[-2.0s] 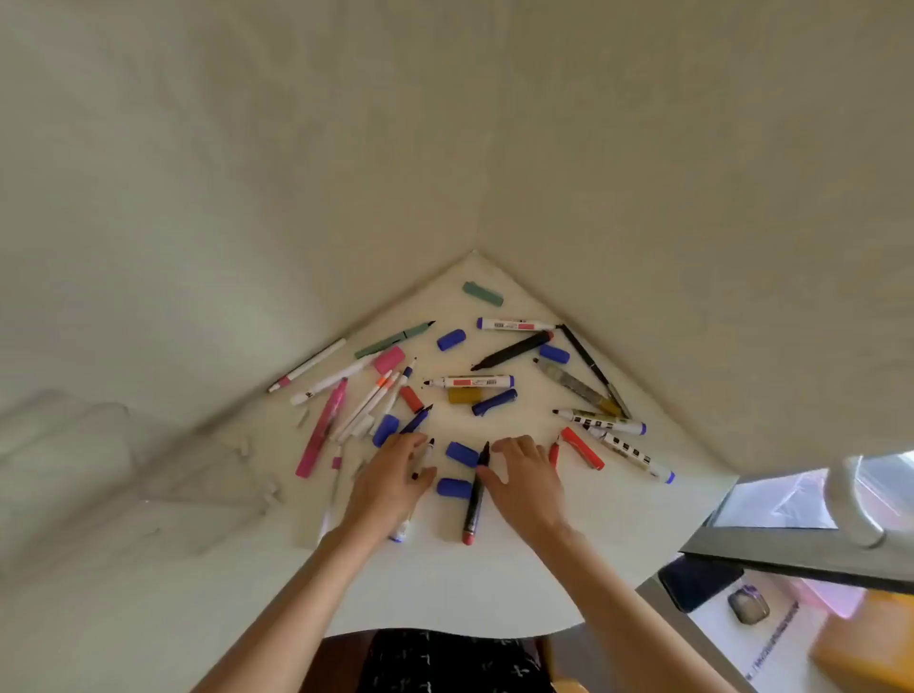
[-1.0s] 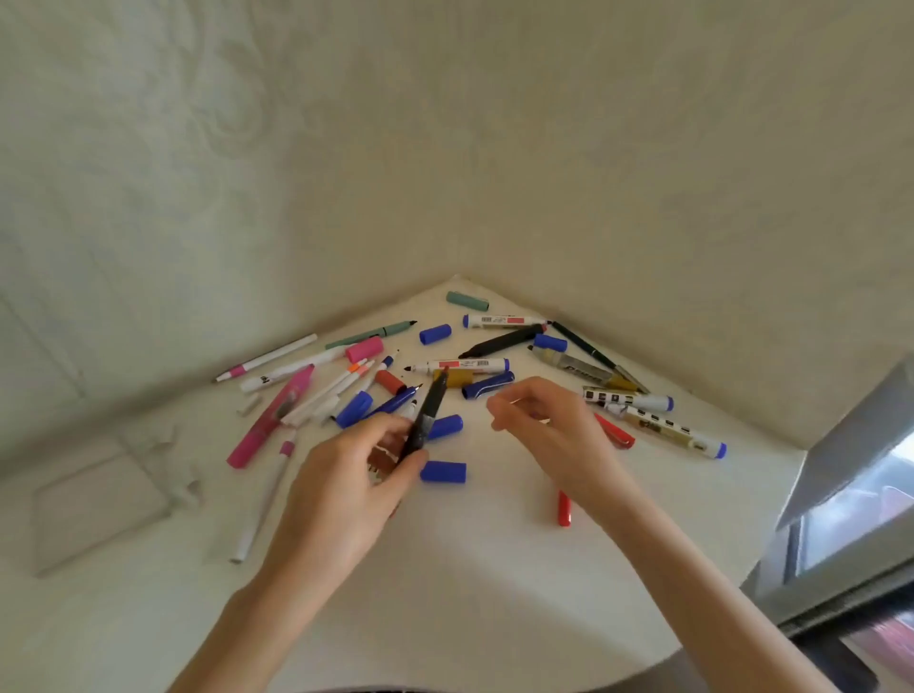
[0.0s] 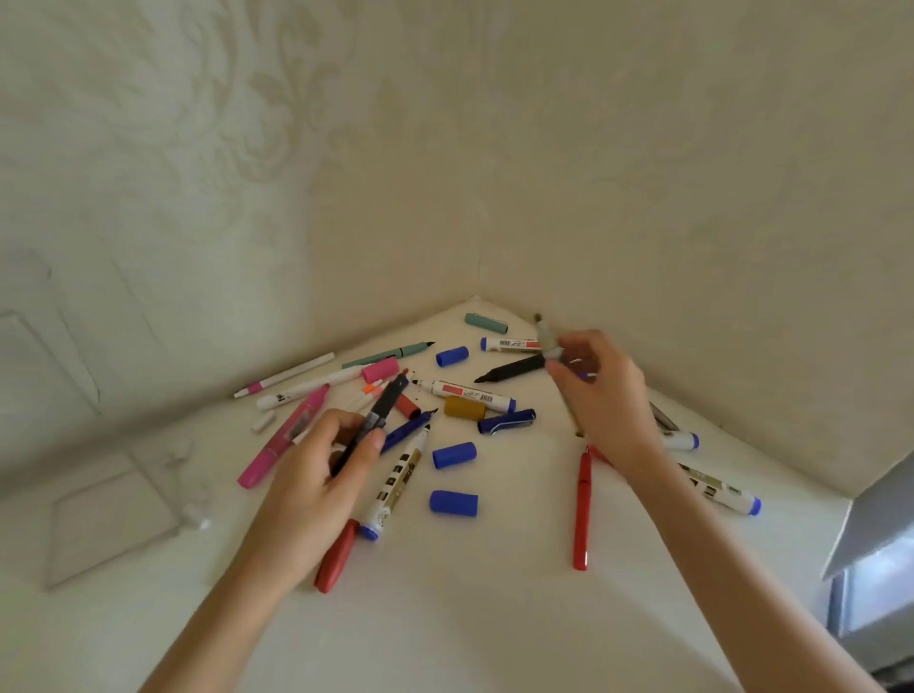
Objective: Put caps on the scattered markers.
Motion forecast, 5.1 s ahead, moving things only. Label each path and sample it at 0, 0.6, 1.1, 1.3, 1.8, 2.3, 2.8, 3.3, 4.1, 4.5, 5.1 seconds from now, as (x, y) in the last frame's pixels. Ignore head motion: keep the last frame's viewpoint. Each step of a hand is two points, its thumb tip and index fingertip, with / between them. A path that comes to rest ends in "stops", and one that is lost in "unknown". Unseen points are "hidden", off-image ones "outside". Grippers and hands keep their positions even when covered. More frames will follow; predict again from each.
black marker with red end: (371, 421) (387, 441) (357, 467) (365, 467) (381, 473) (381, 478) (381, 469) (396, 476) (380, 462) (369, 446) (377, 456)
gold and silver paint marker: (558, 366) (403, 460) (391, 495) (404, 492) (410, 506) (414, 505) (415, 494) (430, 501) (405, 496) (404, 464) (409, 478)
blue marker cap: (454, 503) (454, 503) (502, 399) (492, 409) (493, 431) (483, 445) (505, 437) (519, 437) (538, 458) (513, 451) (513, 451)
left hand: (383, 431)/(385, 435) (417, 453)/(396, 447) (409, 482)/(401, 483) (408, 486)/(402, 487) (423, 497)/(419, 498) (425, 506)/(415, 506) (425, 498)/(415, 505) (449, 510)/(431, 511) (426, 478)/(427, 469) (424, 459)/(412, 457) (425, 478)/(415, 466)
right hand: (549, 360)/(551, 340) (456, 448)/(466, 427) (517, 396)/(505, 382) (510, 403)/(499, 390) (507, 429)/(495, 407) (496, 442)/(487, 426) (525, 422)/(502, 411) (536, 408)/(513, 426) (528, 422)/(547, 424) (471, 400)/(477, 379) (481, 399)/(473, 384)

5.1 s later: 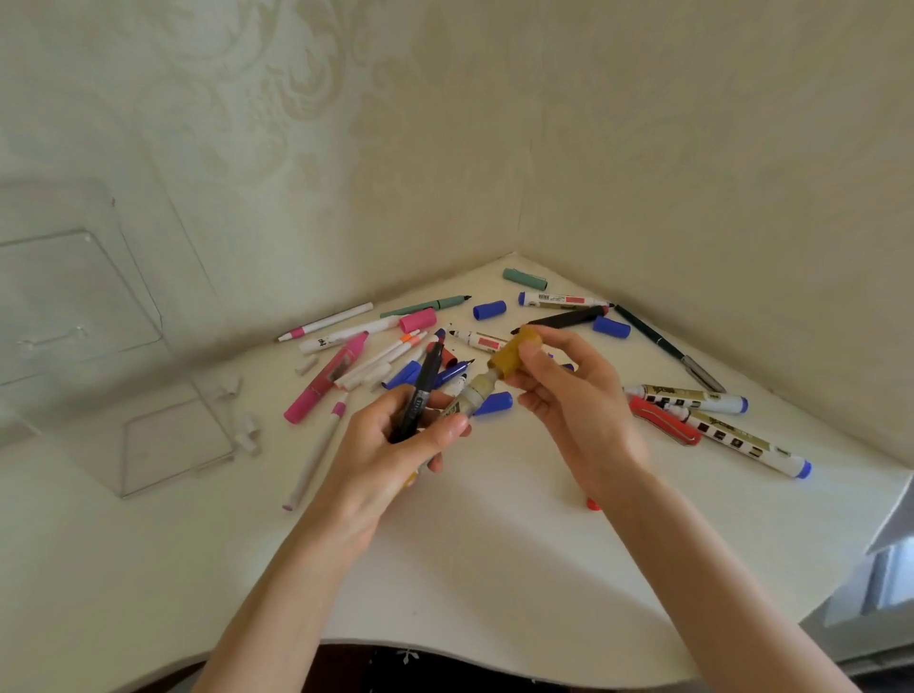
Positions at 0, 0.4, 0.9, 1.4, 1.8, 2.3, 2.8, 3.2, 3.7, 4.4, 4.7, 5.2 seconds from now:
black marker with red end: (418, 393) (420, 433) (426, 410) (405, 427) (279, 433) (31, 559) (129, 534) (298, 442) (289, 390) (340, 432) (316, 445) (303, 447)
gold and silver paint marker: (447, 420) (455, 480) (465, 464) (476, 448) (374, 460) (182, 536) (156, 496) stops
gold marker cap: (514, 353) (508, 409) (512, 396) (524, 402) (449, 431) (266, 493) (238, 482) (213, 473) stops
red marker cap with clip: hidden hidden hidden hidden (364, 496) (364, 496) (364, 496) (364, 496) (365, 495) (458, 375) (430, 400) (417, 404)
left hand: (464, 418)/(454, 407) (478, 458)/(475, 454) (473, 413)/(493, 425) (484, 458)/(463, 442) (401, 465)/(385, 459) (196, 508)/(164, 535) (278, 466)/(314, 456) (366, 404)/(405, 407) (330, 378)/(355, 384) (401, 448)/(408, 425) (404, 448)/(413, 430) (396, 435)/(409, 431)
right hand: (523, 344)/(514, 331) (506, 401)/(508, 393) (517, 385)/(510, 381) (535, 390)/(533, 388) (460, 419)/(447, 425) (287, 477)/(283, 459) (451, 376)/(457, 384) (492, 399)/(494, 376) (388, 502)/(358, 495) (491, 360)/(477, 350) (457, 389)/(446, 378) (443, 391)/(426, 383)

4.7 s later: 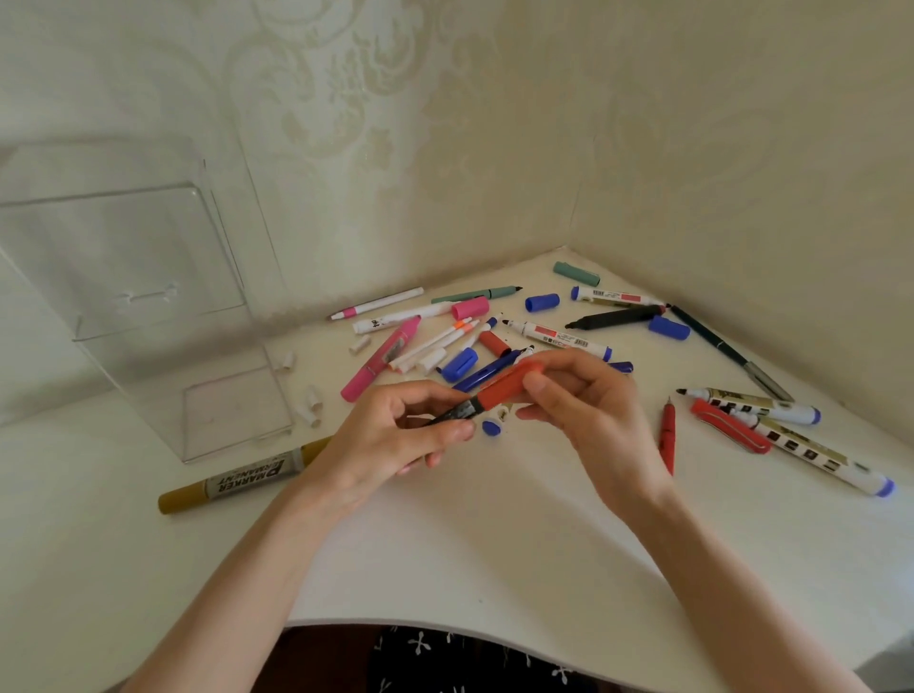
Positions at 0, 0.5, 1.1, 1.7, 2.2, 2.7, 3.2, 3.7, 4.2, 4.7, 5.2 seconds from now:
black marker with red end: (457, 413) (433, 417) (364, 470) (299, 457) (294, 470) stops
red marker cap with clip: (508, 384) (495, 388) (445, 445) (361, 431) hidden hidden hidden hidden (367, 429) stops
thin white pen with magenta band: (382, 428) (382, 428) (382, 428) (382, 428) (407, 426) (404, 393) (416, 392) (409, 390) (292, 440) (275, 464) (275, 464)
small white pen cap: (419, 404) (419, 404) (419, 404) (419, 404) (459, 373) (500, 340) (491, 334) (466, 347) (357, 415) (338, 432) (338, 432)
left hand: (477, 432)/(483, 415) (465, 419)/(480, 416) (350, 498)/(360, 459) (295, 485)/(275, 459) (426, 438)/(396, 429) (411, 403)/(406, 397) (423, 399)/(423, 391) (415, 396)/(419, 395) (291, 456)/(290, 446) (261, 472)/(263, 462) (264, 454)/(259, 444)
right hand: (531, 377)/(518, 365) (515, 378)/(499, 368) (485, 405)/(473, 402) (454, 402)/(439, 387) (438, 410)/(441, 398) (501, 317)/(501, 317) (507, 321)/(495, 317) (480, 332)/(473, 332) (409, 390)/(406, 384) (301, 383)/(308, 360) (334, 354)/(332, 345)

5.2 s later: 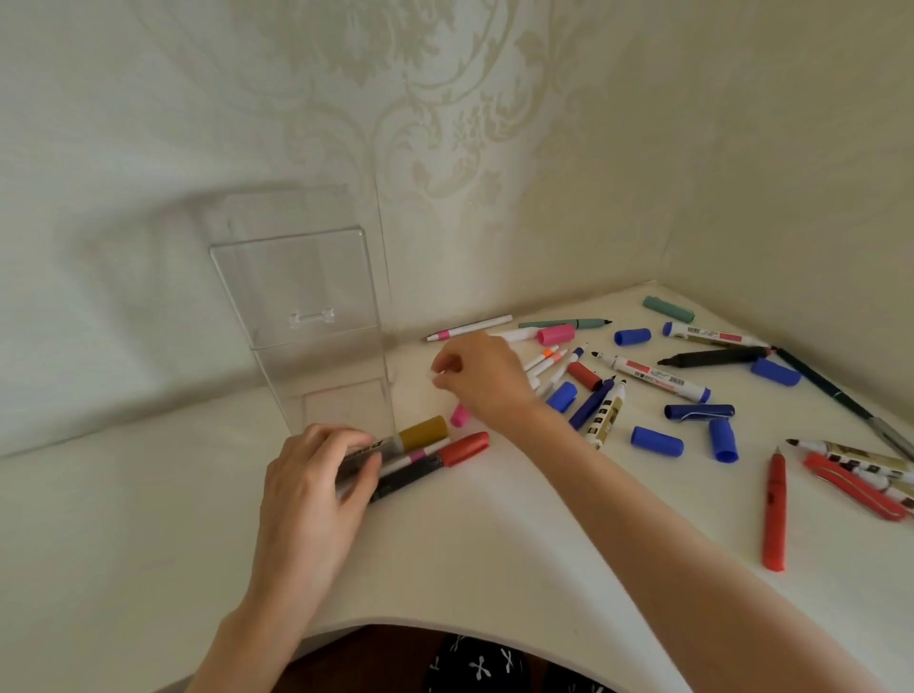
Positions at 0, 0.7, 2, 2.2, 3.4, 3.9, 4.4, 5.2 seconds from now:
thin white pen with orange band: (537, 360) (544, 354) (610, 367) (607, 366) (593, 355) (599, 364) (599, 370) (623, 396)
thin white pen with salmon band: (544, 366) hidden (647, 375) (647, 372) (628, 360) (634, 372) (636, 377) (649, 394)
small white pen cap: hidden (641, 360) (704, 338) (698, 341) (692, 341) (687, 347) (670, 354) (672, 383)
small white pen cap: hidden (643, 385) (706, 366) (700, 369) (699, 375) (708, 377) (711, 369) (717, 357)
left hand: (376, 460)/(371, 450) (542, 354)/(525, 363) (635, 375)/(645, 376) (632, 372)/(644, 373) (616, 360)/(626, 364) (625, 372)/(633, 371) (623, 377)/(633, 381) (641, 402)/(633, 402)
right hand: (434, 374)/(431, 366) (643, 370)/(640, 354) (702, 343)/(695, 328) (697, 347)/(695, 329) (689, 351)/(678, 324) (695, 342)/(685, 326) (675, 358)/(678, 346) (723, 330)/(738, 340)

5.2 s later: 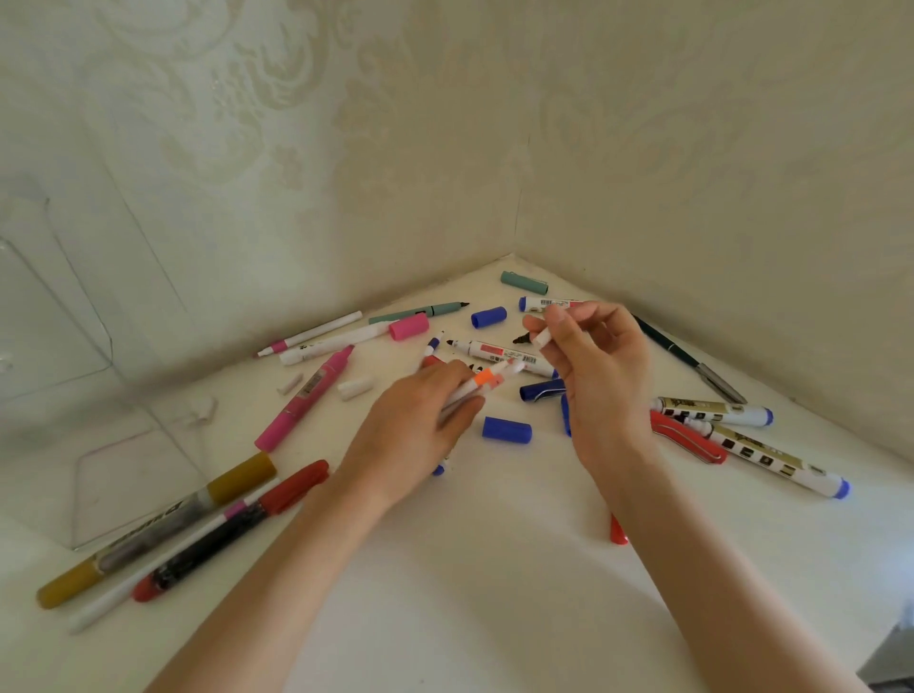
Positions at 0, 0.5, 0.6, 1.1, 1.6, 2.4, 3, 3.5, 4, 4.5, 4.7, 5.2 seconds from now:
thin white pen with orange band: (464, 391) (461, 392) (457, 392) (440, 379) (431, 359) (261, 493) (285, 391) hidden hidden hidden hidden (330, 396)
thin white pen with salmon band: (490, 384) (479, 392) (477, 390) (466, 370) (445, 355) hidden hidden (254, 414) stops
small white pen cap: (513, 369) (506, 371) (502, 371) (488, 349) (463, 316) hidden hidden hidden hidden hidden hidden (331, 375)
small white pen cap: (544, 337) (507, 356) (500, 362) (473, 344) (455, 311) (297, 461) (299, 363) hidden hidden hidden hidden hidden
pink highlighter: (304, 399) (304, 399) (304, 399) (304, 399) (304, 399) (304, 399) (380, 387) (422, 357) (333, 322) (403, 348) (423, 362) (447, 400)
pink highlighter cap: (408, 327) (408, 327) (408, 327) (408, 327) (408, 327) (408, 327) (408, 327) (408, 327) (404, 325) (516, 319) (540, 340) (523, 379)
left hand: (485, 393)/(479, 395) (485, 391)/(479, 387) (482, 388)/(476, 384) (467, 371)/(466, 379) (449, 360)/(460, 356) (289, 494)/(282, 496) (270, 397)/(278, 366) (411, 339)/(431, 374) (340, 351)/(343, 346) (411, 364)/(405, 349) (428, 383)/(427, 360) (445, 417)/(452, 393)
right hand: (550, 306)/(562, 316) (516, 328)/(527, 330) (509, 332)/(522, 334) (483, 355)/(486, 320) (526, 329)/(534, 298) (299, 419)/(296, 439) (415, 401)/(371, 377) (441, 376)/(416, 342) (404, 328)/(399, 314) (518, 330)/(502, 295) (538, 356)/(528, 315) (513, 395)/(503, 364)

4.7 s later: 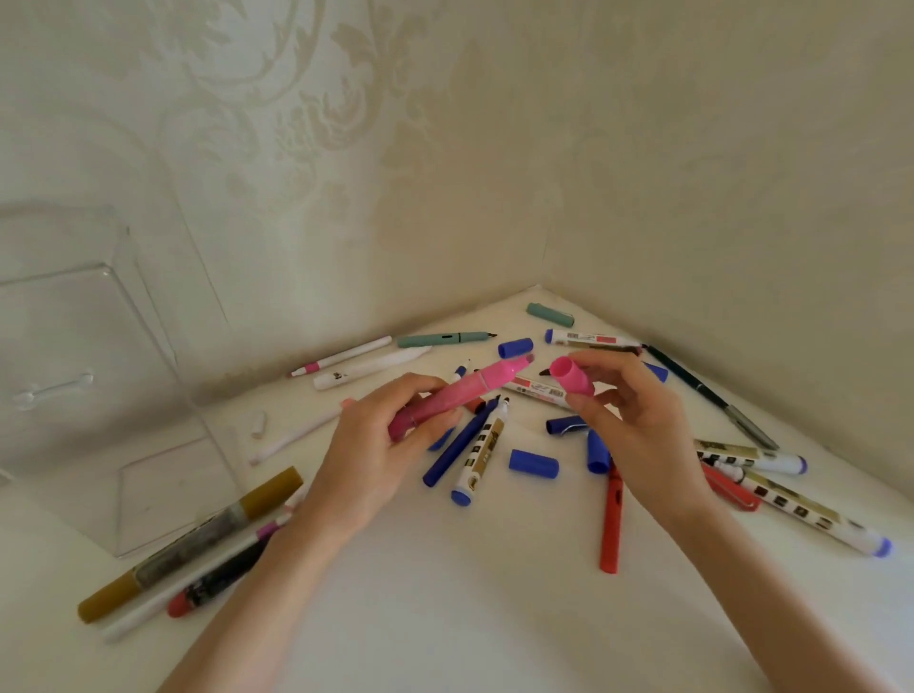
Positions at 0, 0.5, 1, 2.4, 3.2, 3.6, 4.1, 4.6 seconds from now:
pink highlighter: (457, 394) (478, 432) (477, 444) (373, 425) stops
pink highlighter cap: (571, 377) (554, 416) (542, 433) (397, 398) stops
thick white marker: (371, 366) (371, 366) (371, 366) (418, 329) (366, 398) (399, 424) (430, 452) (431, 435)
wide white marker cap: (401, 411) (401, 411) (401, 411) (401, 411) (433, 361) (474, 394) (482, 433) (480, 408)
left hand: (461, 415)/(461, 392) (476, 450)/(482, 425) (477, 464)/(475, 435) (423, 330)/(421, 330) (385, 397)/(374, 397) (422, 431)/(406, 412) (443, 463)/(442, 448) (447, 436)/(439, 425)
right hand: (568, 393)/(561, 352) (544, 431)/(536, 400) (531, 435)/(517, 418) (583, 388)/(568, 368) (435, 374)/(425, 340) (480, 409)/(480, 376) (491, 436)/(473, 409) (487, 408)/(470, 367)

